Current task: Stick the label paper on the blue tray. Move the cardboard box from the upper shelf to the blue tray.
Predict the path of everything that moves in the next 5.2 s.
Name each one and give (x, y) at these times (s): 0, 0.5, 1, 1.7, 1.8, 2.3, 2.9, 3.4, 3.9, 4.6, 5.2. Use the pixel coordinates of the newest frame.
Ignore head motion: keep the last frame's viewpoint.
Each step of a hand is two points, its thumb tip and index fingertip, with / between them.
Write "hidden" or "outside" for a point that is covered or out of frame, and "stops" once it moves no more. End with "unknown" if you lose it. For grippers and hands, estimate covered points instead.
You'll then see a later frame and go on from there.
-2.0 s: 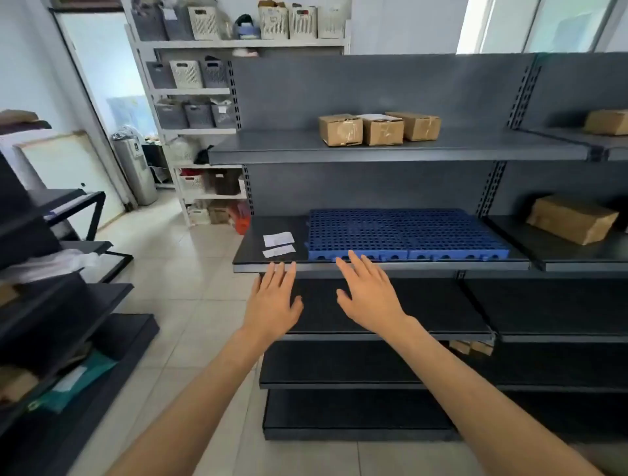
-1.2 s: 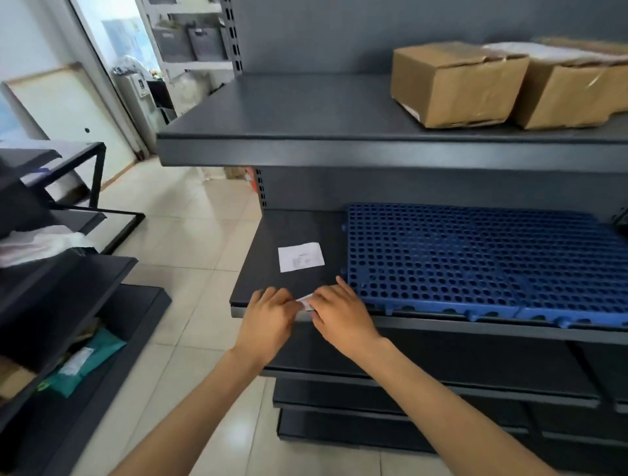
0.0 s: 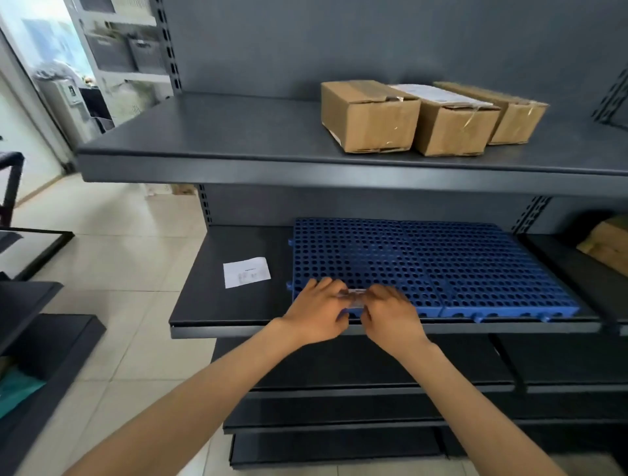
narrow white paper label: (354, 299) (367, 295) stops
wide white paper label: (246, 272) (246, 272) (232, 306) (500, 292) (502, 293) hidden hidden hidden hidden hidden (507, 292)
small taped cardboard box: (370, 116) (370, 116) (370, 116) (370, 116) (370, 116) (370, 116) (370, 116) (378, 101) outside (33, 331) (308, 233)
small cardboard box with white shipping label: (449, 121) (449, 121) (449, 121) (449, 121) (449, 121) (449, 121) (450, 113) (450, 105) (25, 140) (148, 274) (368, 229)
left hand: (345, 312)/(357, 297) (259, 296)/(251, 272) (215, 320)/(228, 305) (505, 303)/(514, 287) (506, 304)/(509, 286) (504, 268)/(516, 249) (390, 108)/(397, 23) (396, 162)/(418, 92) outside (84, 374)/(61, 319) (317, 256)/(319, 229)
right hand: (373, 313)/(369, 307) (275, 297)/(268, 269) (249, 315)/(229, 299) (548, 312)/(517, 288) (546, 316)/(516, 287) (523, 277)/(508, 243) (415, 131)/(434, 25) (431, 169)/(441, 104) (40, 249)/outside (154, 334)/(137, 286) (362, 258)/(359, 227)

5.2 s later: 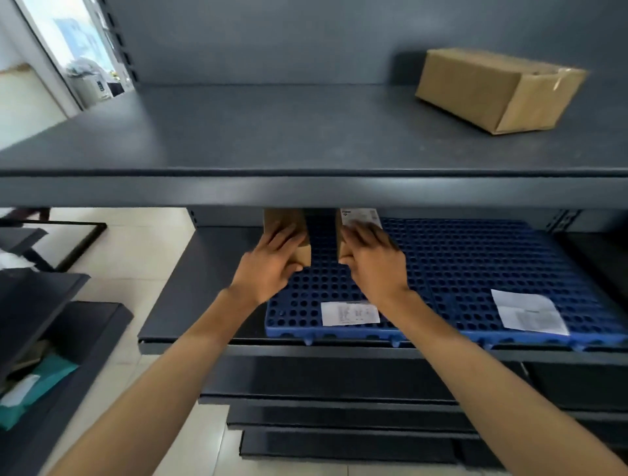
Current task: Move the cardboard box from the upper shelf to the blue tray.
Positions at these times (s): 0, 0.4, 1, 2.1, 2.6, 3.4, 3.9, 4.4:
small taped cardboard box: (289, 238) (300, 237) stops
small cardboard box with white shipping label: (358, 234) (339, 235) stops
small brown cardboard box: (498, 90) (498, 90) (498, 90) (488, 95) (281, 52) (248, 293) (415, 237) (375, 237)
left hand: (297, 267)/(300, 235) (298, 257)/(305, 220) (299, 259)/(309, 220) (548, 105)/(541, 7) (334, 106)/(335, 37) (275, 343)/(270, 289) (416, 251)/(427, 213) (367, 254)/(365, 216)
right hand: (349, 269)/(346, 232) (333, 256)/(328, 230) (331, 250)/(325, 226) (551, 117)/(574, 26) (322, 124)/(306, 6) (279, 337)/(263, 278) (425, 255)/(434, 212) (386, 258)/(389, 226)

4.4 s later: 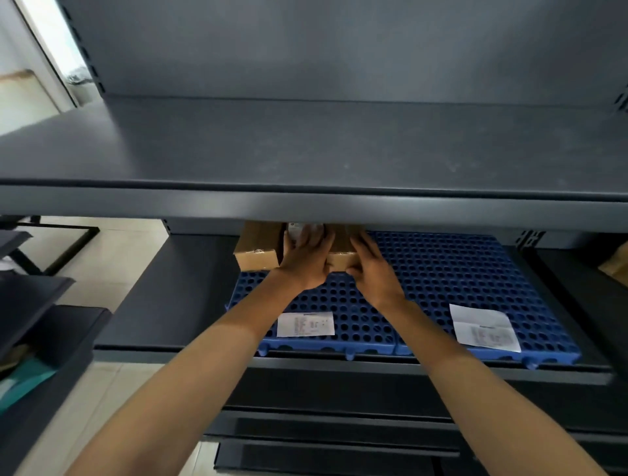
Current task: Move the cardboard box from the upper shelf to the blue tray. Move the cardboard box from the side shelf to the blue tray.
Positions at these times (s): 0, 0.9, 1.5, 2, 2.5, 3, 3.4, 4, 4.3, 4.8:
small brown cardboard box: (341, 248) (363, 246) stops
small brown cardboard box: outside outside outside outside outside outside outside outside (538, 459) (327, 253)
left hand: (331, 265)/(331, 227) (342, 256)/(341, 226) outside outside outside outside outside outside outside/(544, 472) (328, 295)/(320, 245)
right hand: (350, 270)/(354, 238) (370, 280)/(365, 250) outside outside outside outside outside unknown

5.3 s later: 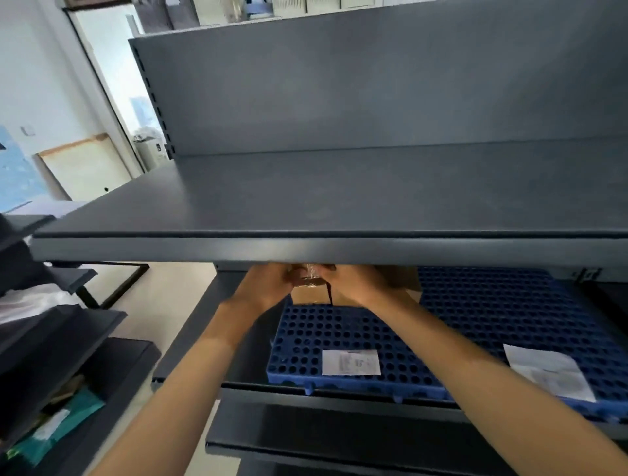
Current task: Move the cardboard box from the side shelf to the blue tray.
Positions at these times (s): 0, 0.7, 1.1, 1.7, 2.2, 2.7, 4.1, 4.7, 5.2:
small brown cardboard box: outside outside outside outside outside outside outside (324, 332) (383, 274)
left hand: (300, 270)/(299, 272) (301, 275)/(294, 272) (404, 291)/(405, 248) outside outside outside outside (350, 392)/(321, 328) (389, 293)/(383, 260)
right hand: (317, 264)/(331, 269) (313, 276)/(310, 274) (407, 290)/(398, 254) unknown

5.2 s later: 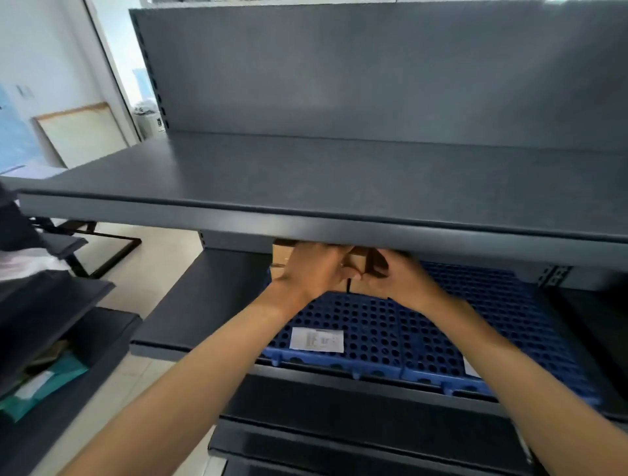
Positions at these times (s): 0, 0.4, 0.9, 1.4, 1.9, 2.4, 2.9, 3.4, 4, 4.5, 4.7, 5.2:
small brown cardboard box: (353, 260) (340, 263) (323, 254) (325, 259) (333, 257) stops
small brown cardboard box: outside outside outside outside outside outside outside outside outside outside (356, 443) (396, 268)
left hand: (357, 278)/(355, 247) (317, 272)/(312, 240) (290, 265)/(294, 233) (290, 270)/(295, 239) (415, 292)/(426, 244) outside outside outside outside outside outside/(345, 467) (409, 314)/(397, 269)
right hand: (352, 279)/(354, 241) (352, 279)/(354, 239) (318, 266)/(325, 230) (322, 266)/(330, 238) (423, 288)/(432, 245) outside outside outside outside outside outside/(387, 473) (420, 315)/(418, 274)

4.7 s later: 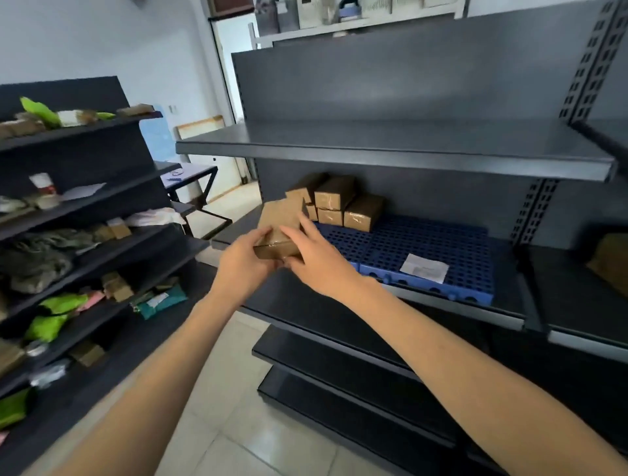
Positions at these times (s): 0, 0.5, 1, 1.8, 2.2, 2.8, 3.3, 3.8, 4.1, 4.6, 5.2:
small brown cardboard box: (305, 188) (305, 188) (305, 188) (304, 195) (309, 201) (305, 197) (310, 197) (311, 198) (309, 199) (307, 195) (295, 189)
small brown cardboard box: (281, 228) (364, 199) (357, 203) (352, 201) (347, 205) (352, 204) (350, 203) (353, 204) (351, 204) (349, 202) (350, 197)
left hand: (285, 262)/(270, 225) (357, 221)/(356, 195) (351, 209)/(351, 190) (322, 206)/(323, 187) (322, 209)/(322, 197) (320, 209)/(326, 186) (319, 214)/(330, 182) (314, 222)/(331, 187) (318, 216)/(330, 183) (319, 211)/(328, 178) (287, 172)/(294, 183)
right hand: (287, 258)/(280, 222) (363, 222)/(367, 198) (365, 210)/(365, 194) (348, 213)/(361, 193) (346, 215)/(350, 199) (351, 221)/(355, 189) (347, 217)/(351, 188) (350, 223)/(354, 188) (347, 221)/(351, 189) (345, 222)/(351, 188) (353, 192)/(372, 187)

